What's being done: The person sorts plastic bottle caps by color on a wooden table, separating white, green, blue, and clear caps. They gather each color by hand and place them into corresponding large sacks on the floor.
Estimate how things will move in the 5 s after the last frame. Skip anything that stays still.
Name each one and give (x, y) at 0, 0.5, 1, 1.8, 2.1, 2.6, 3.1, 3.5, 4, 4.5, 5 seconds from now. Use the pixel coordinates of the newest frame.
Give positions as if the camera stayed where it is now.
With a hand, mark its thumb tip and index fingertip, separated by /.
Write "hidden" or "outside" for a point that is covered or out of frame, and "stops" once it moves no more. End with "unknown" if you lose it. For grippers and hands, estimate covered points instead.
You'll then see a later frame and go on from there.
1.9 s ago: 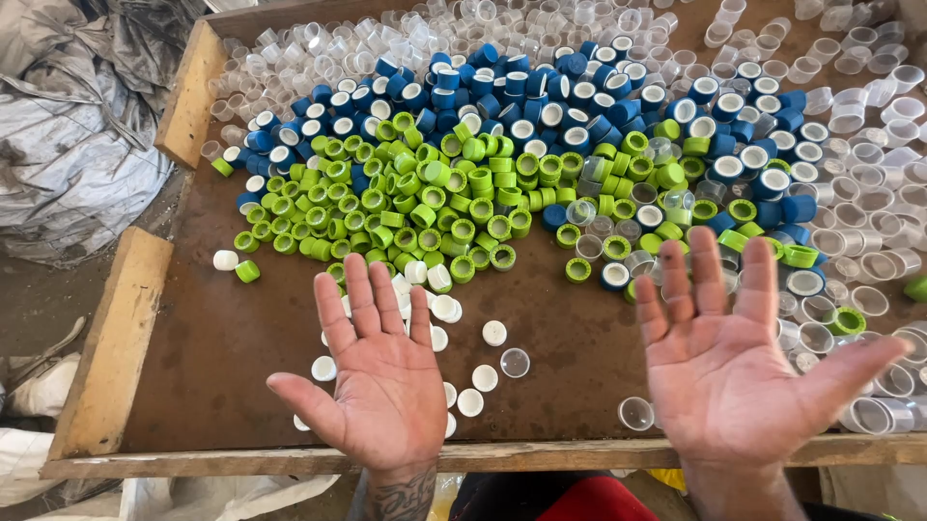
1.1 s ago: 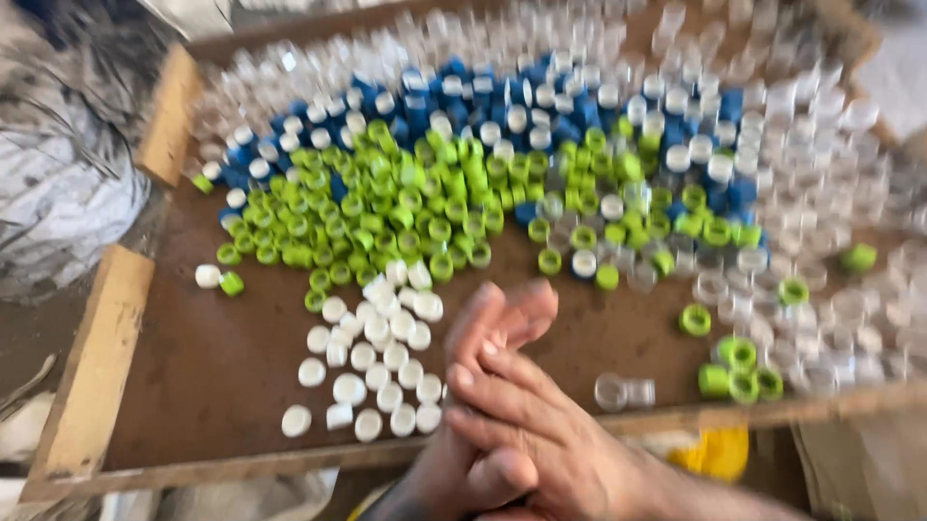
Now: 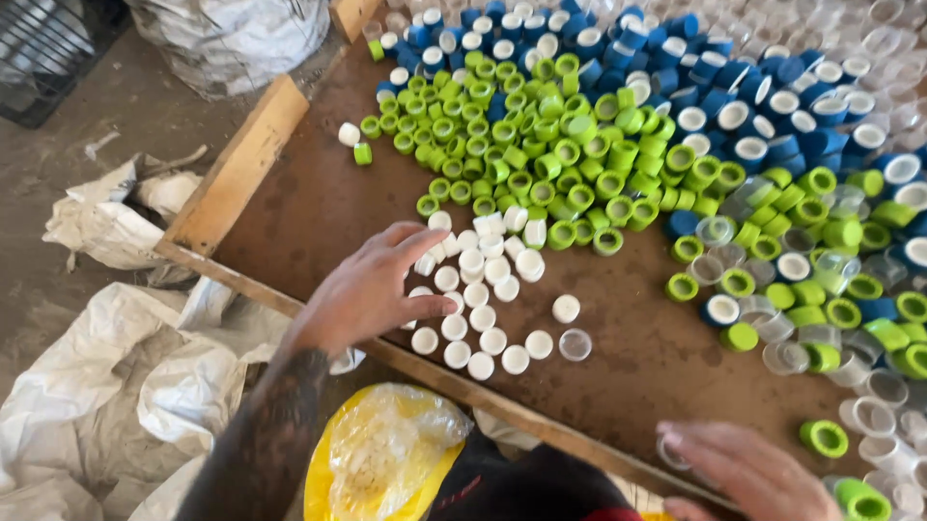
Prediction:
handful of white bottle caps: (463, 289) (463, 289) (493, 235) (478, 277) (502, 255) (490, 289) (504, 295) (522, 288) (512, 249) (465, 226) (448, 248)
left hand: (458, 304)/(446, 227) (481, 346)/(473, 235) (492, 273)/(492, 252) (495, 344)/(470, 240) (523, 331)/(506, 241) (489, 320)/(491, 264) (497, 364)/(487, 239) (525, 317)/(526, 248) (501, 266)/(516, 238) (473, 212)/(474, 187) (448, 239)/(451, 214)
right hand: (664, 504)/(663, 436) (544, 400)/(508, 305) (519, 329)/(512, 287) (498, 346)/(474, 300) (528, 311)/(516, 296) (517, 356)/(492, 300) (563, 388)/(540, 280) (561, 348)/(540, 309) (517, 347)/(496, 300) (519, 314)/(523, 281) (560, 234)/(556, 220)

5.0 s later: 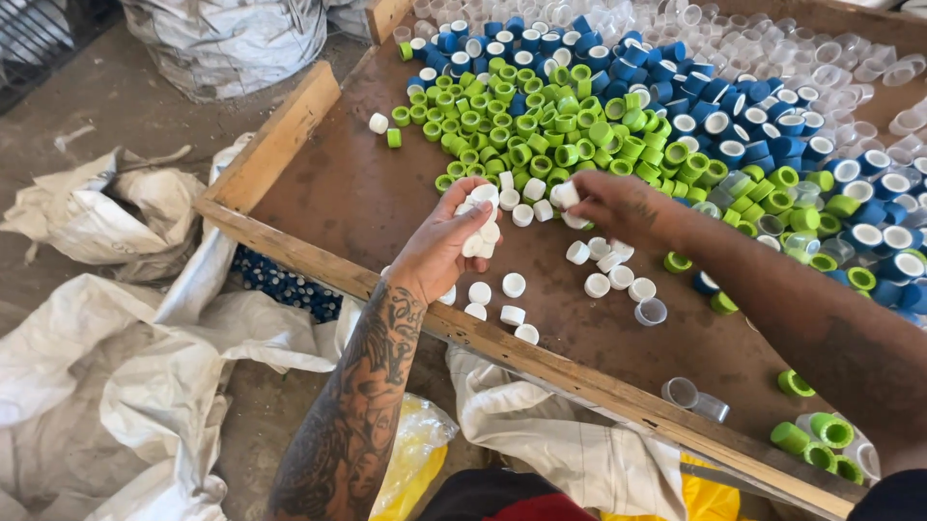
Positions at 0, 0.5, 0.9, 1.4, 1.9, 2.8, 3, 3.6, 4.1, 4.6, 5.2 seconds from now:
handful of white bottle caps: (479, 221) (477, 221) (477, 221) (504, 206) (358, 446) outside stops
handful of white bottle caps: hidden hidden hidden hidden hidden hidden hidden (503, 257) (525, 244) (501, 295) (506, 263)
left hand: (489, 206)/(488, 188) (483, 202)/(482, 187) (483, 202)/(482, 186) (499, 204)/(486, 176) (290, 491)/(318, 450) outside outside (310, 292)/(323, 244) (499, 301)/(513, 230) (403, 298)/(471, 230) (483, 329)/(502, 223)
right hand: (578, 213)/(573, 203) (565, 273)/(559, 247) (518, 305)/(497, 279) (519, 198)/(513, 191) unknown

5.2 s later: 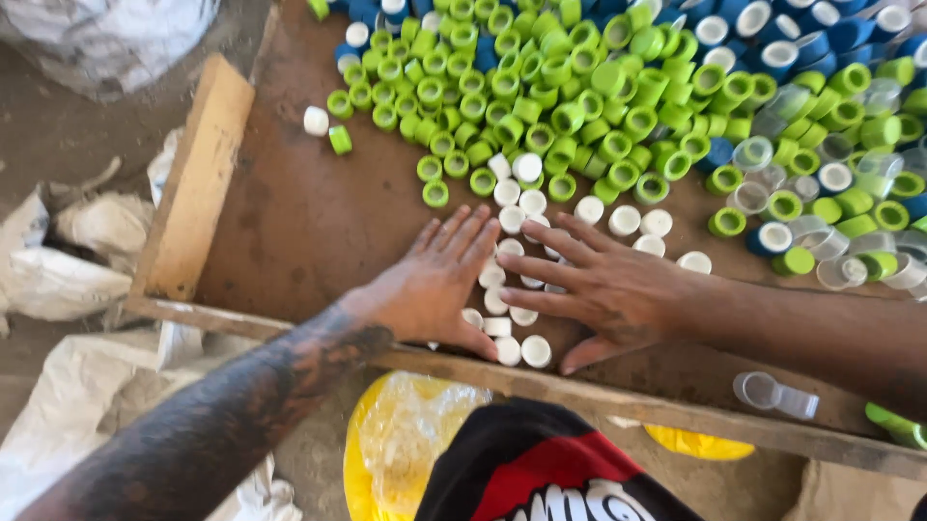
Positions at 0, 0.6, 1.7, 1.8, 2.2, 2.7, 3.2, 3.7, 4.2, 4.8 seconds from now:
handful of white bottle caps: (510, 272) (520, 237) (523, 249) (527, 245) (524, 216) (548, 148) (370, 353) (247, 453) (141, 465) (141, 465)
left hand: (501, 356)/(494, 223) (526, 288)/(509, 173) (520, 280)/(512, 244) (521, 278)/(517, 249) (518, 249)/(521, 229) (356, 257)/(357, 236) outside outside outside (217, 452)/(208, 431)
right hand: (564, 374)/(505, 297) (531, 338)/(511, 210) (543, 289)/(529, 234) (552, 282)/(538, 238) (545, 280)/(551, 257) (555, 246)/(533, 238) outside/(197, 512) outside outside/(28, 519) (309, 513)/(332, 496)

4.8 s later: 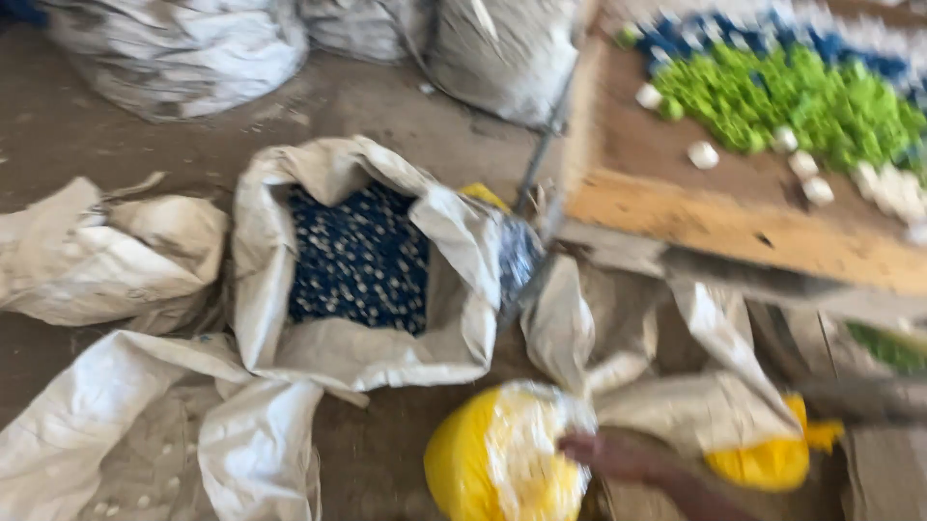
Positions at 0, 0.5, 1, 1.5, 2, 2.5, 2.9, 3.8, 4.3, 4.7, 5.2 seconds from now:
handful of green bottle caps: (797, 104) (797, 104) (797, 104) (797, 104) (797, 104) (790, 92) (794, 90) (790, 100) (811, 109) (830, 110) (818, 92)
handful of green bottle caps: hidden hidden hidden hidden (874, 77) (869, 106) (844, 103) (832, 116) (897, 115) (920, 115) outside
left hand: (349, 439)/(334, 416) outside outside (688, 391)/(651, 352) (865, 119)/(877, 39) (803, 107)/(824, 91) (829, 78)/(830, 66) (822, 89)/(811, 89) (837, 151)/(849, 118) (864, 160)/(879, 119) (869, 84)/(851, 84)
right hand: (564, 451)/(558, 447) (737, 429)/(699, 412) (768, 487)/(729, 470) outside/(915, 400) (850, 112)/(858, 49) (860, 113)/(847, 90) (840, 85)/(824, 69) (798, 118)/(806, 94) (916, 74)/(888, 90) outside/(902, 101) outside

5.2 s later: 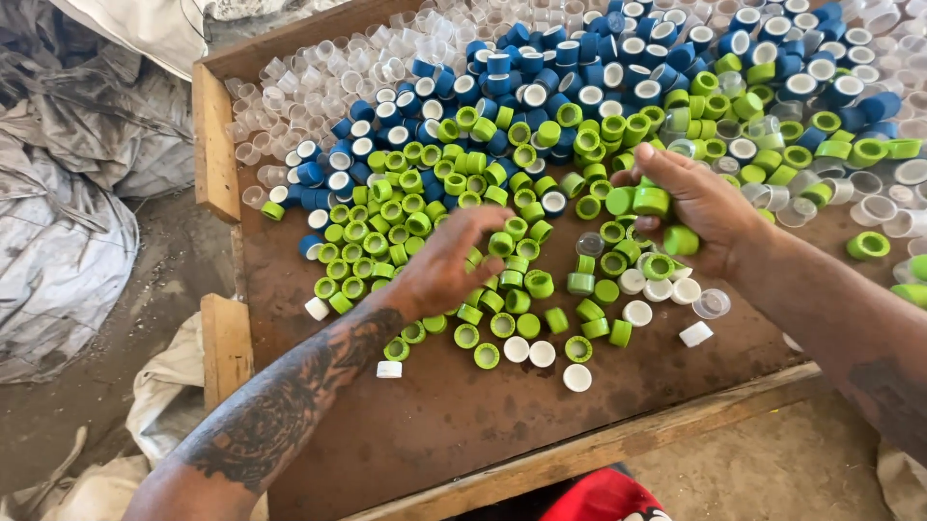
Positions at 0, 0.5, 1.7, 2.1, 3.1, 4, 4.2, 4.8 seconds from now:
handful of green bottle caps: (478, 268) (484, 283) (436, 304) (442, 305) (444, 242) outside outside outside
handful of green bottle caps: (647, 207) (555, 263) (518, 289) (515, 281) (615, 260) outside outside outside
left hand: (508, 269)/(511, 233) (525, 307)/(514, 281) (454, 334)/(469, 291) (462, 337)/(465, 297) (451, 245)/(462, 219) outside outside outside
right hand: (648, 147)/(648, 176) (512, 278)/(538, 271) (514, 316)/(505, 294) (513, 297)/(507, 284) (631, 232)/(612, 228) outside outside outside

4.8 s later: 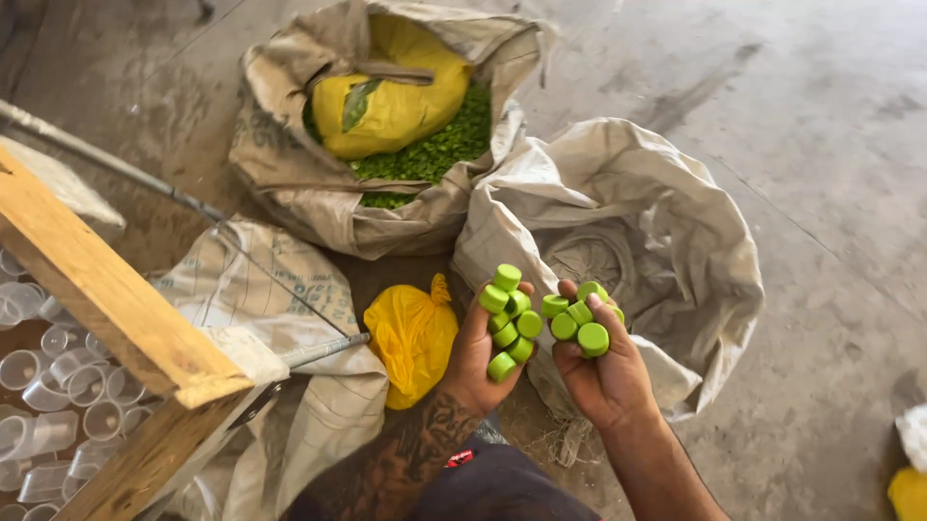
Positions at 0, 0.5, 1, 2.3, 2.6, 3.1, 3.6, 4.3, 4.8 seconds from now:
handful of green bottle caps: (508, 318) (502, 185) (435, 85) hidden hidden hidden hidden hidden hidden
handful of green bottle caps: (582, 318) (556, 159) (485, 66) hidden hidden hidden hidden hidden hidden
left hand: (498, 284)/(528, 287) (482, 158)/(503, 157) (424, 78)/(424, 82) (450, 228)/(449, 232) (439, 230)/(443, 232) (454, 345)/(452, 332) outside outside outside
right hand: (588, 299)/(593, 297) (563, 138)/(549, 136) (499, 45)/(488, 58) (457, 19)/(461, 24) (460, 8)/(463, 14) (454, 269)/(443, 262) (378, 426)/(343, 413) outside outside

